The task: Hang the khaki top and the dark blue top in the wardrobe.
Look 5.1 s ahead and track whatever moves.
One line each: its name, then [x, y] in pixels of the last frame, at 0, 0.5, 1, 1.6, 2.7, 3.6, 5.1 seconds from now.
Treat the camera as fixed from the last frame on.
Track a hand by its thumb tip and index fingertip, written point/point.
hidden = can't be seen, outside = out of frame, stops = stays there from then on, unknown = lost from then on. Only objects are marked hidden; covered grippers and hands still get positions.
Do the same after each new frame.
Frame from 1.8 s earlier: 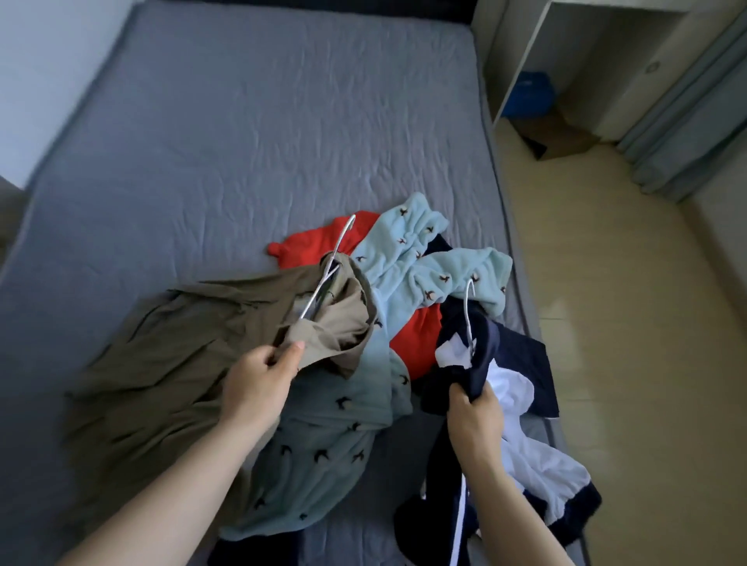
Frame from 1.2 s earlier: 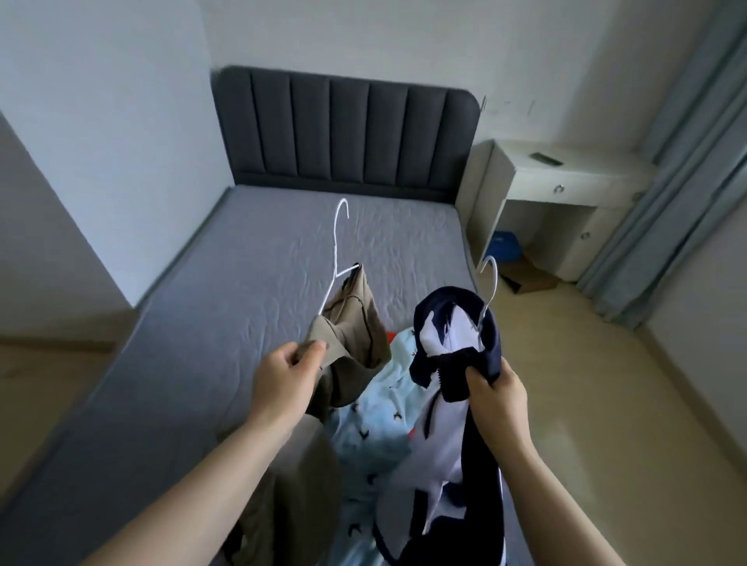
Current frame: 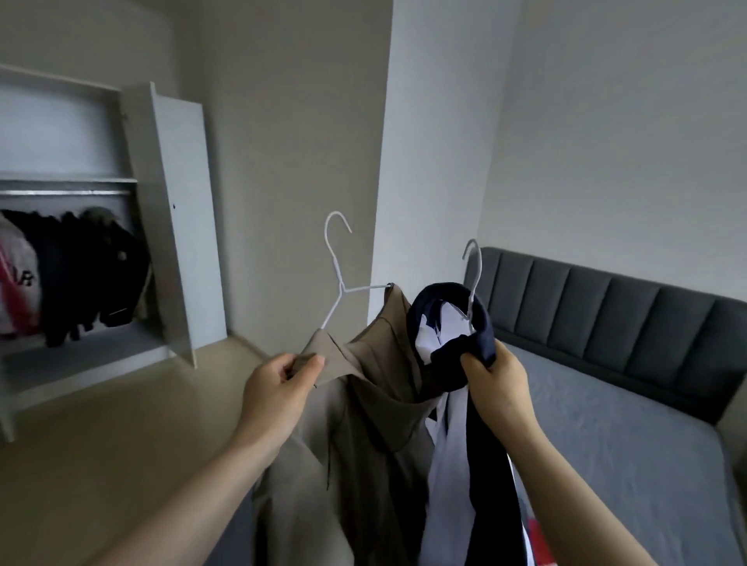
khaki top on hanger: [348, 449] [156, 412] [74, 370] [8, 322] [46, 263] [89, 244] [90, 237]
dark blue and white top on hanger: [465, 432] [307, 397] [217, 353] [154, 322] [146, 274] [152, 253] [141, 254]
left hand: [316, 353]/[305, 381] [150, 334]/[137, 362] [44, 309]/[44, 335] outside [37, 240]/[30, 249] [77, 227]/[74, 235] [81, 229]/[78, 231]
right hand: [469, 362]/[471, 368] [305, 322]/[308, 331] [202, 291]/[206, 295] [136, 267]/[137, 268] [127, 233]/[128, 237] [140, 219]/[140, 219] [122, 223]/[124, 225]

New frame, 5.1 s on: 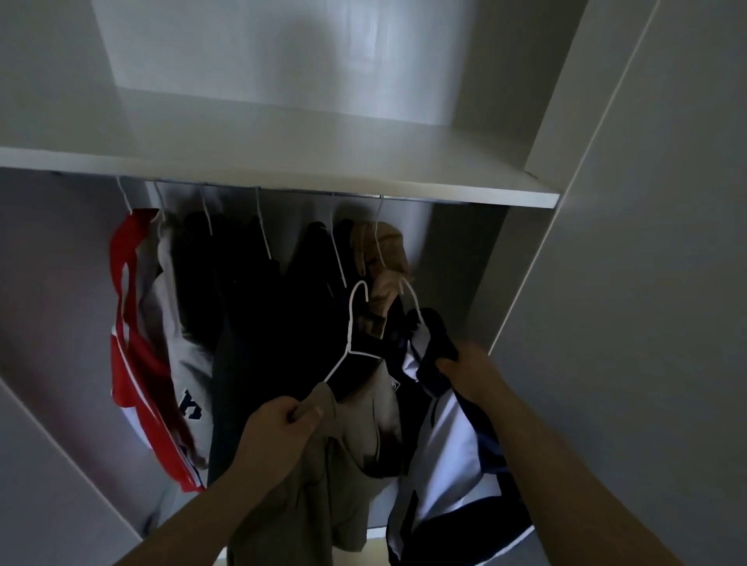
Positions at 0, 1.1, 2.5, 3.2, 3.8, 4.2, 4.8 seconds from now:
khaki top on hanger: [327, 473] [329, 429] [327, 430] [236, 559] outside outside outside
dark blue and white top on hanger: [449, 443] [442, 362] [432, 333] stops
white wardrobe door with black knob: [648, 315] [648, 315] [648, 315] [648, 315] [648, 315] [648, 315] [692, 371]
left hand: [313, 405]/[297, 431] [317, 369]/[311, 380] [303, 377]/[301, 390] [215, 480]/[210, 502] outside outside outside
right hand: [440, 363]/[446, 370] [447, 278]/[449, 282] [400, 322]/[400, 320] [380, 393]/[390, 370] outside outside outside

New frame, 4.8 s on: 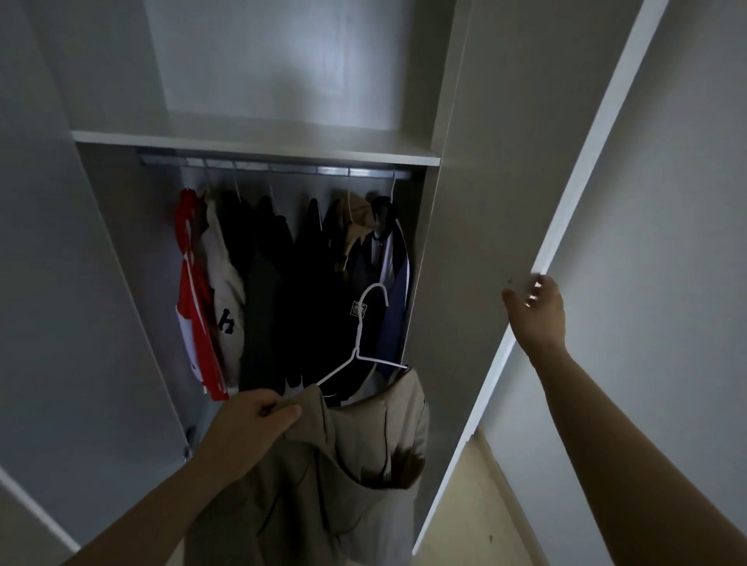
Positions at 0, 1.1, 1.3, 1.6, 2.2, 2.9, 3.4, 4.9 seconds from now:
khaki top on hanger: [321, 484] [178, 408] [185, 379] [188, 359] [190, 386] [295, 387] [376, 323] [383, 309]
white wardrobe door with black knob: [496, 233] [397, 205] [390, 210] [378, 204] [387, 200] stops
white wardrobe door with black knob: hidden [414, 240] [414, 240] [414, 240] [414, 240] [414, 240] [414, 240] [516, 181]
left hand: [295, 402]/[283, 425] [159, 353]/[129, 374] [153, 331]/[137, 353] [159, 317]/[146, 337] [162, 332]/[142, 357] [283, 329]/[276, 344] [361, 286]/[346, 293] [382, 275]/[373, 283]
right hand: [505, 288]/[525, 279] [303, 233]/[313, 239] [290, 223]/[297, 223] [282, 225]/[289, 213] [294, 250]/[301, 229] [400, 272]/[405, 255] [453, 232]/[456, 220] [468, 236]/[487, 234]

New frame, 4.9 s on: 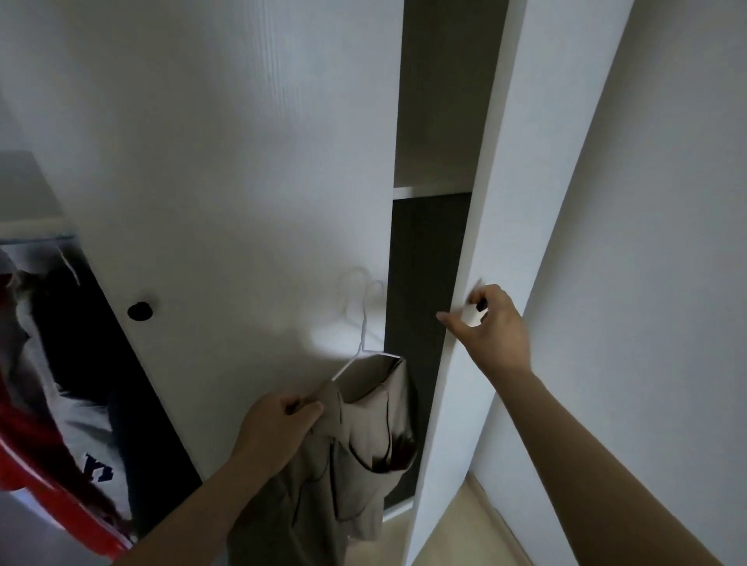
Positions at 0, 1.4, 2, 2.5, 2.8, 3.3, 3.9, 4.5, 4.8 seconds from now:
khaki top on hanger: [327, 473] [491, 452] [450, 387] [422, 340] [413, 316] [405, 317] [422, 335] [415, 325] [415, 325]
white wardrobe door with black knob: [514, 233] [687, 266] stops
left hand: [318, 400]/[302, 429] [501, 371]/[501, 400] [459, 316]/[457, 334] [432, 273]/[436, 285] [419, 257]/[419, 267] [418, 263]/[409, 266] [436, 279]/[432, 278] [481, 322]/[480, 315] [557, 368]/[555, 359]
right hand: [442, 312]/[469, 305] [648, 363]/[659, 358] [564, 304]/[564, 300] [518, 285]/[517, 278] [499, 270]/[499, 263] [493, 265]/[491, 259] [505, 280]/[505, 273] [561, 328]/[556, 324] [668, 362]/[666, 358]

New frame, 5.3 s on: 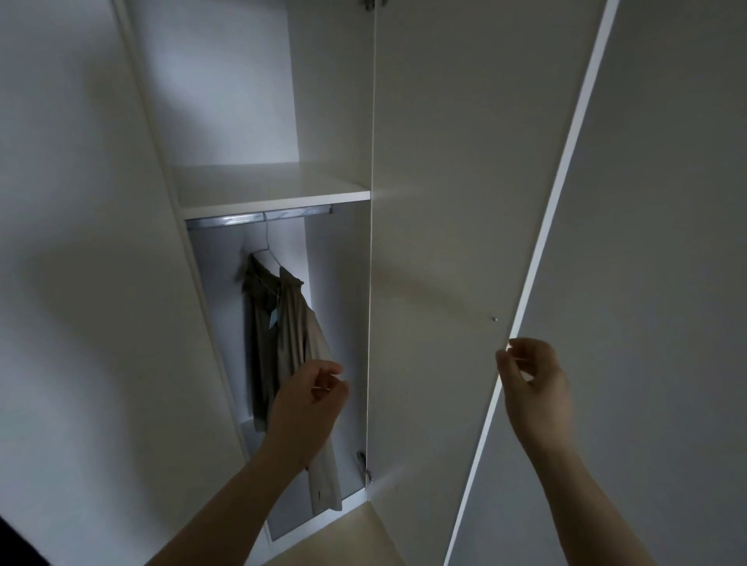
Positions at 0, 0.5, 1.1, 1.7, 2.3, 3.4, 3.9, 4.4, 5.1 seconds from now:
white wardrobe door with black knob: [99, 292] [99, 292] [99, 292] [99, 292] [99, 292] [99, 292] [99, 292] [99, 292] outside
white wardrobe door with black knob: [455, 263] [455, 260] [402, 265] [313, 246] [297, 209] [151, 360] stops
left hand: [342, 382]/[344, 371] [347, 389]/[349, 377] [305, 393]/[307, 386] [191, 389]/[194, 376] [157, 343]/[157, 333] [76, 397]/[72, 386] outside outside outside
right hand: [502, 352]/[507, 342] [497, 305]/[514, 305] [403, 329]/[409, 337] [268, 335]/[274, 331] [217, 293]/[217, 299] [177, 307]/[193, 278] outside outside outside

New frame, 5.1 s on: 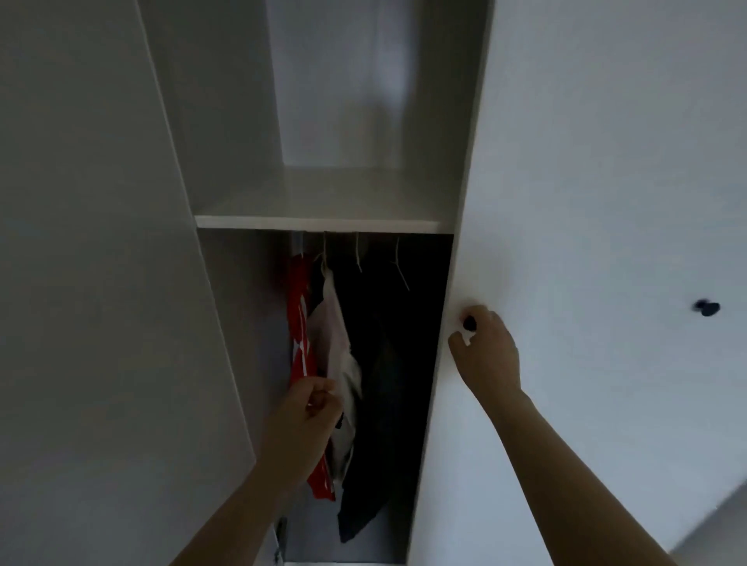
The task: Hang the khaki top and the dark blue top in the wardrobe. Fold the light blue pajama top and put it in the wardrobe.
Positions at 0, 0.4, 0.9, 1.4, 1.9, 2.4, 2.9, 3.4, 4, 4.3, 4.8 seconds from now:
white wardrobe door with black knob: [572, 292] [601, 317] outside outside outside outside hidden hidden hidden hidden hidden
left hand: [336, 399]/[339, 391] [390, 427]/[394, 416] [563, 481]/[574, 472] outside outside unknown
right hand: [456, 333]/[462, 319] [508, 393]/[550, 414] outside outside outside unknown

